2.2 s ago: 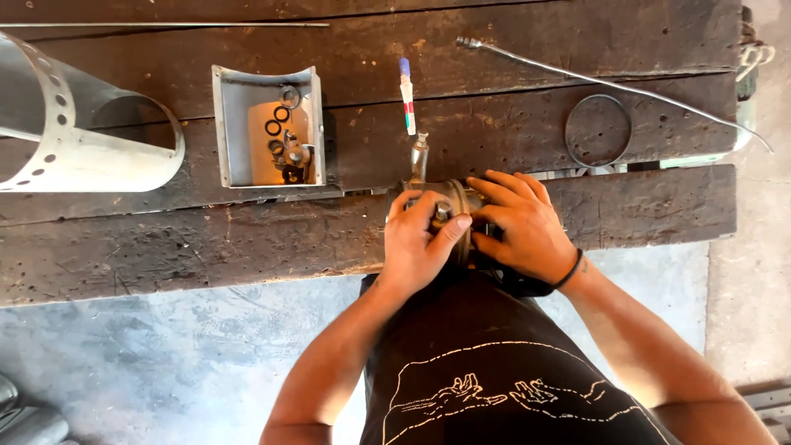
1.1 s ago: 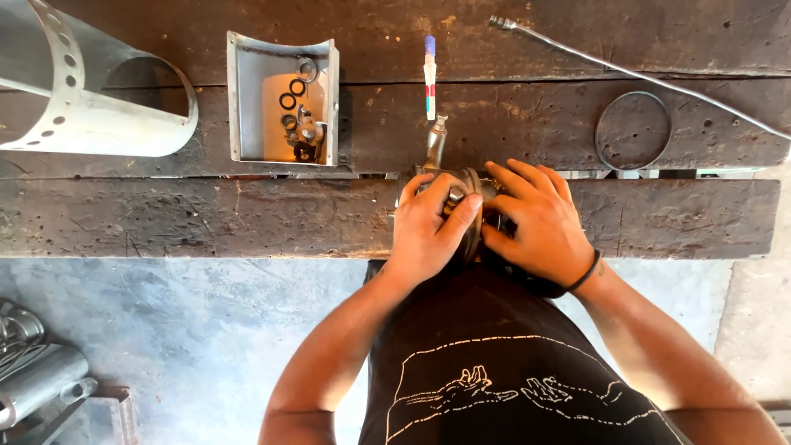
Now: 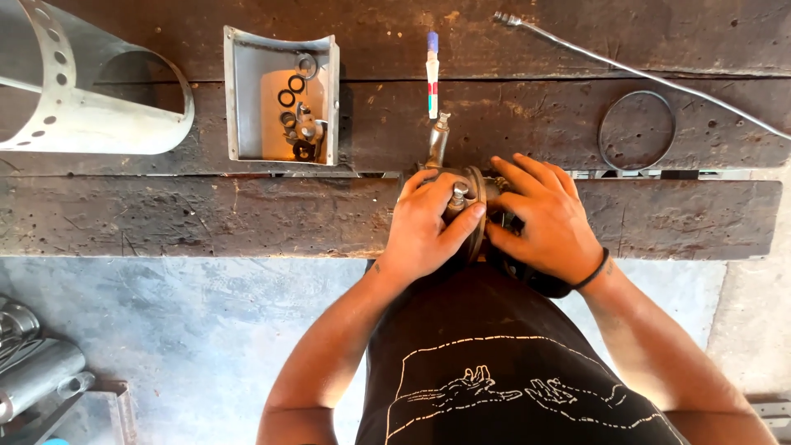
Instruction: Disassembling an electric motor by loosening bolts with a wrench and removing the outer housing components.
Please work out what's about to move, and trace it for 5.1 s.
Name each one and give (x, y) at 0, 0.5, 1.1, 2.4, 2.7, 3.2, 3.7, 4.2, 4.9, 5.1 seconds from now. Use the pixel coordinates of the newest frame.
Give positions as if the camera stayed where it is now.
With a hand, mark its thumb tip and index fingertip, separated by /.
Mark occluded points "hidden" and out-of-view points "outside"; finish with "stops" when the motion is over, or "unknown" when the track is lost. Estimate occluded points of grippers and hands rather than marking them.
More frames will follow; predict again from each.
right hand: (487, 231)/(501, 212) (483, 228)/(499, 212) (485, 228)/(498, 213) (485, 228)/(501, 210) (486, 230)/(500, 209) (484, 228)/(498, 211) (486, 230)/(499, 211) (486, 229)/(499, 205) (486, 224)/(501, 206) (510, 201)/(517, 188)

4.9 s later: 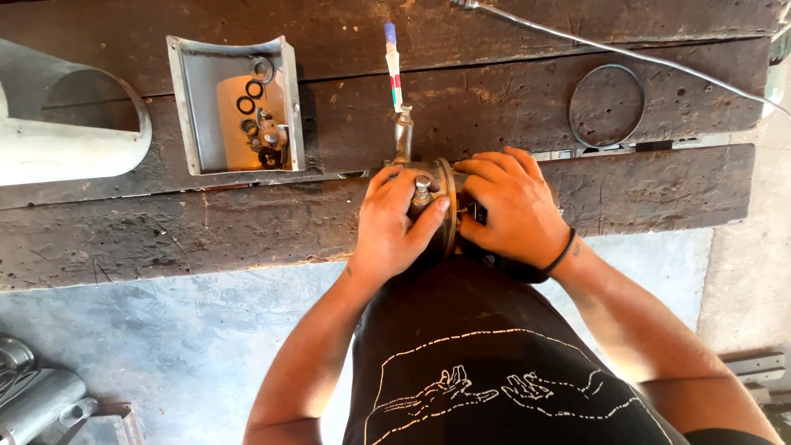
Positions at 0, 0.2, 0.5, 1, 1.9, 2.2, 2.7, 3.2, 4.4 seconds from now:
electric motor with shaft and flange: (491, 214) (494, 220) (494, 220) (494, 220) (488, 220) (478, 218) (479, 201) (487, 184) (509, 197)
round steel pump housing with pipes: (412, 204) (413, 205) (415, 214) (405, 210) (313, 254) (254, 287) (180, 258) (173, 246) (170, 240)
left hand: (445, 199)/(429, 193) (444, 199)/(429, 192) (442, 213)/(427, 208) (439, 223)/(427, 212) (283, 292)/(276, 292) (118, 380)/(163, 355) (63, 330)/(91, 311) (88, 265)/(104, 263) (407, 210)/(404, 210)
right hand: (458, 217)/(471, 198) (478, 193)/(484, 178) (385, 127)/(382, 118) (440, 170)/(430, 149) (477, 232)/(485, 197) (483, 224)/(486, 200) (501, 175)/(504, 174) (529, 159)/(529, 157) (581, 165)/(544, 159)

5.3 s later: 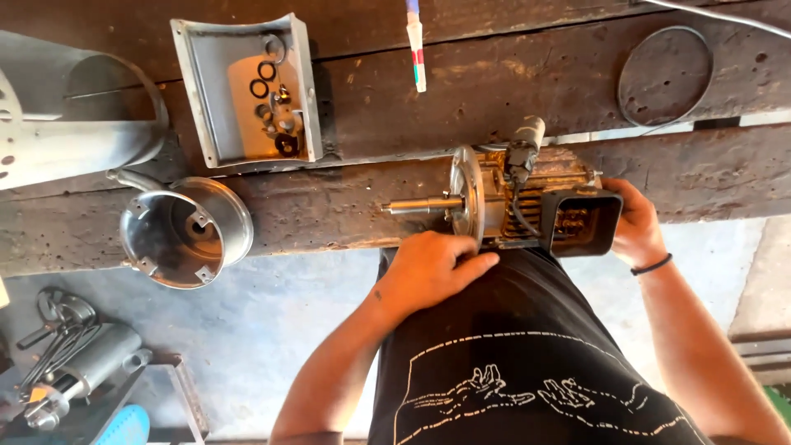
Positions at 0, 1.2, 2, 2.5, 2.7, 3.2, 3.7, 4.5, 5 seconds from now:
left hand: (496, 260)/(461, 272) (478, 263)/(459, 263) (477, 260)/(458, 259) (477, 260)/(457, 259) (477, 261)/(456, 260) (477, 261)/(456, 260) (477, 261)/(457, 261) (477, 261)/(454, 264) (396, 262)/(406, 258)
right hand: (591, 209)/(596, 187) (591, 203)/(594, 193) (590, 197)/(596, 200) (591, 199)/(594, 196) (605, 174)/(613, 205) (598, 190)/(598, 201) (598, 193)/(598, 195) (600, 186)/(605, 196) (599, 184)/(592, 196)

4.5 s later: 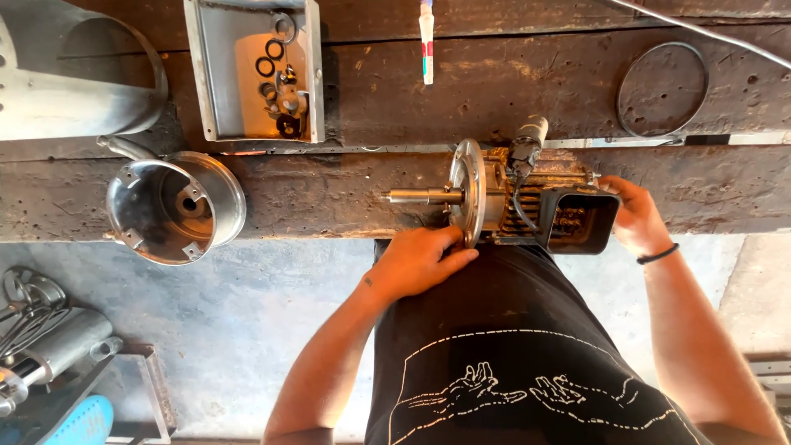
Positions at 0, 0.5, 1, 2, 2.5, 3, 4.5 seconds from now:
left hand: (476, 253)/(452, 257) (392, 254)/(401, 251) (388, 247)/(387, 248) (399, 212)/(397, 183) (402, 209)/(402, 183) (388, 206)/(389, 181) (373, 182)/(408, 179)
right hand: (596, 192)/(600, 203) (594, 191)/(587, 203) (594, 210)/(594, 211) (596, 193)/(586, 213) (594, 193)/(585, 210) (599, 178)/(598, 205) (588, 209)/(588, 195)

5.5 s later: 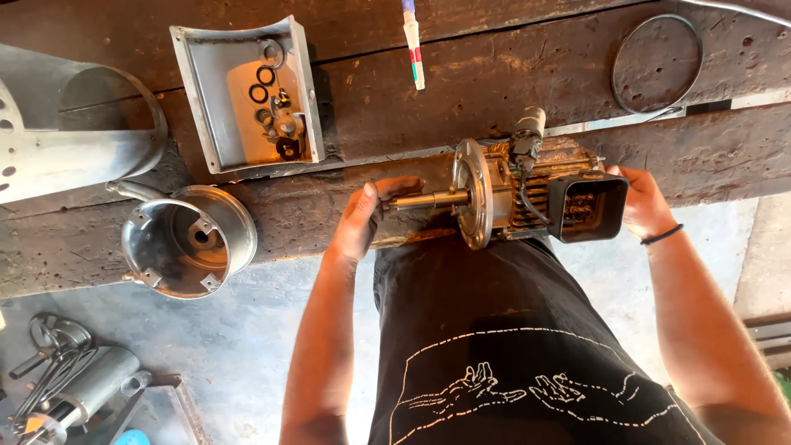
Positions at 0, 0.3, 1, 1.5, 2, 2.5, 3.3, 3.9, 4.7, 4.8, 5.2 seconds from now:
electric motor with shaft and flange: (529, 189) (527, 188) (526, 186) (529, 189) (525, 178) (530, 139) stops
left hand: (368, 186)/(417, 182) (370, 182)/(416, 179) (352, 174)/(391, 181) (450, 238)/(446, 222) (468, 217)/(445, 170) (464, 168)/(452, 142) (483, 212)/(463, 171) (484, 202)/(463, 171) stops
right hand: (608, 172)/(602, 193) (601, 188)/(597, 174) (596, 188)/(594, 183) (596, 191)/(594, 172) (595, 171)/(599, 169) (597, 135)/(594, 126) (597, 118)/(588, 106) (599, 111)/(588, 106) (616, 103)/(616, 126) (609, 114)/(602, 113) (611, 111)/(623, 140)

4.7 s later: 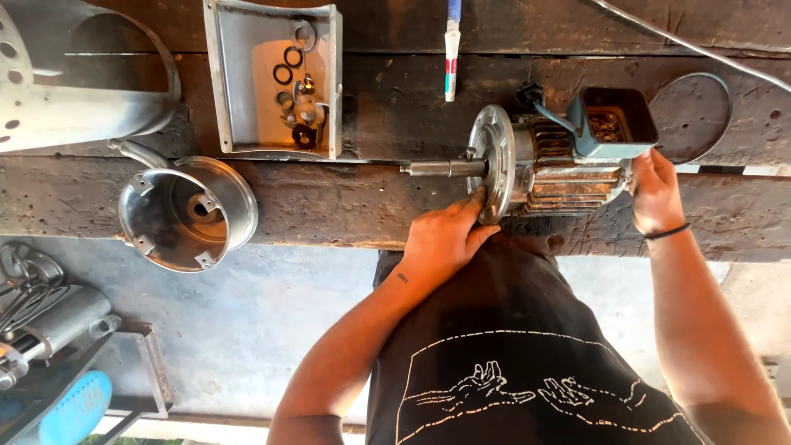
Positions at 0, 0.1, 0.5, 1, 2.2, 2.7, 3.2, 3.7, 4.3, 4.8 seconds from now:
electric motor with shaft and flange: (552, 166) (553, 165) (553, 166) (553, 166) (554, 163) (553, 163) (551, 165) (548, 162) (552, 173) (565, 205)
left hand: (497, 229)/(482, 192) (496, 229)/(482, 192) (495, 230)/(482, 192) (495, 230)/(481, 192) (494, 230)/(481, 191) (494, 229)/(480, 190) (493, 230)/(480, 190) (430, 191)/(436, 160) (465, 200)/(436, 188) (487, 270)/(474, 225)
right hand: (642, 152)/(636, 173) (633, 161)/(626, 157) (634, 157)/(639, 188) (636, 160)/(632, 173) (635, 148)/(642, 184) (636, 151)/(645, 181) (636, 152)/(639, 188) (628, 137)/(622, 167) (640, 168)/(638, 159) (612, 212)/(657, 164)

